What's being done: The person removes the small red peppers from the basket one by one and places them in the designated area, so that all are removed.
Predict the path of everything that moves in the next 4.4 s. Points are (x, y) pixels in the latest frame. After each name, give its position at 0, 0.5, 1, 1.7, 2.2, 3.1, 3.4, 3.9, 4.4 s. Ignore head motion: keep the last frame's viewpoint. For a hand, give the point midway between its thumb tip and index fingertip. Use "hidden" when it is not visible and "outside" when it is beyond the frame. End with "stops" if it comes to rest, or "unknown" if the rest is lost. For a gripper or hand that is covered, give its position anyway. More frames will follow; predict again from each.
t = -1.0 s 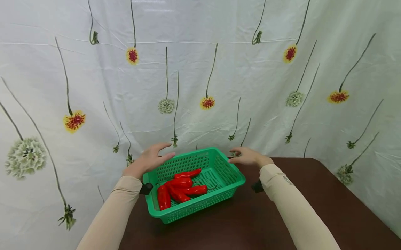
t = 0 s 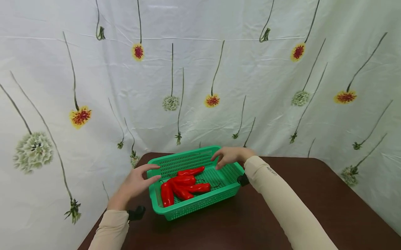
red pepper: (199, 188) (199, 188) (199, 188) (199, 188) (199, 188) (198, 189) (197, 187) (192, 181) (191, 172)
left hand: (152, 171) (151, 184) stops
right hand: (205, 166) (202, 168) (198, 170) (196, 176) (194, 184) (196, 186) (195, 185) (193, 179) (191, 171)

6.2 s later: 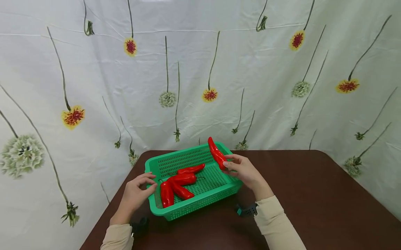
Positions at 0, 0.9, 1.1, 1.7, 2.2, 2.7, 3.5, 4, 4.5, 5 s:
red pepper: (217, 154) (229, 148) (233, 145) (246, 144) (253, 148) (253, 159) (255, 169) stops
right hand: (215, 160) (228, 153) (232, 150) (242, 148) (248, 151) (247, 162) (249, 172) stops

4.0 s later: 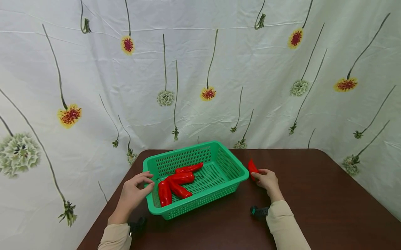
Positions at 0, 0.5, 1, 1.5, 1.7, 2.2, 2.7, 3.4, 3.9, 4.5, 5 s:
right hand: (246, 172) (246, 172) (246, 173) (247, 173) (247, 173) (247, 173) (246, 176) (248, 175) (251, 169) (249, 162) (243, 160)

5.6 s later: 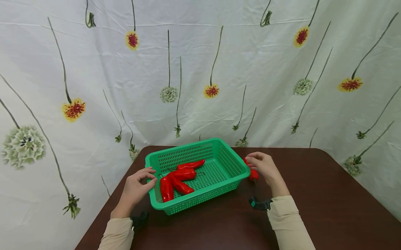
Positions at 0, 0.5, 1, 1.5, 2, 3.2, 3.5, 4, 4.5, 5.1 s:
right hand: (238, 156) (235, 156) (223, 159) (209, 160) (196, 161) (183, 166) (180, 167) (176, 169) (174, 170) (171, 176)

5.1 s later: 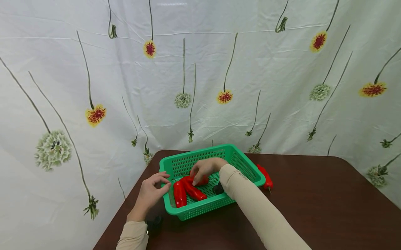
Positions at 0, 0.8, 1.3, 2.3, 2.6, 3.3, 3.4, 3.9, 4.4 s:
red pepper: (194, 192) (194, 192) (194, 192) (192, 191) (190, 189) (189, 170) (190, 164) (196, 150) (215, 142)
right hand: (184, 180) (184, 187) (188, 193) (190, 193) (188, 190) (185, 174) (186, 169) (190, 156) (209, 147)

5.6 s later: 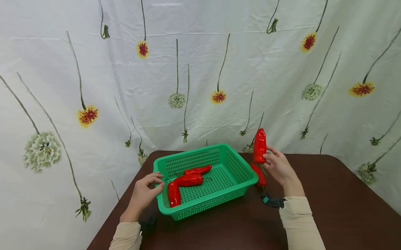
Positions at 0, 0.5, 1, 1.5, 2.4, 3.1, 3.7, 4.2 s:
red pepper: (260, 147) (266, 160) (269, 169) (266, 177) (267, 180) (267, 180) hidden hidden
right hand: (254, 150) (260, 162) (263, 171) (264, 177) (262, 166) (232, 156) (213, 157) (207, 162)

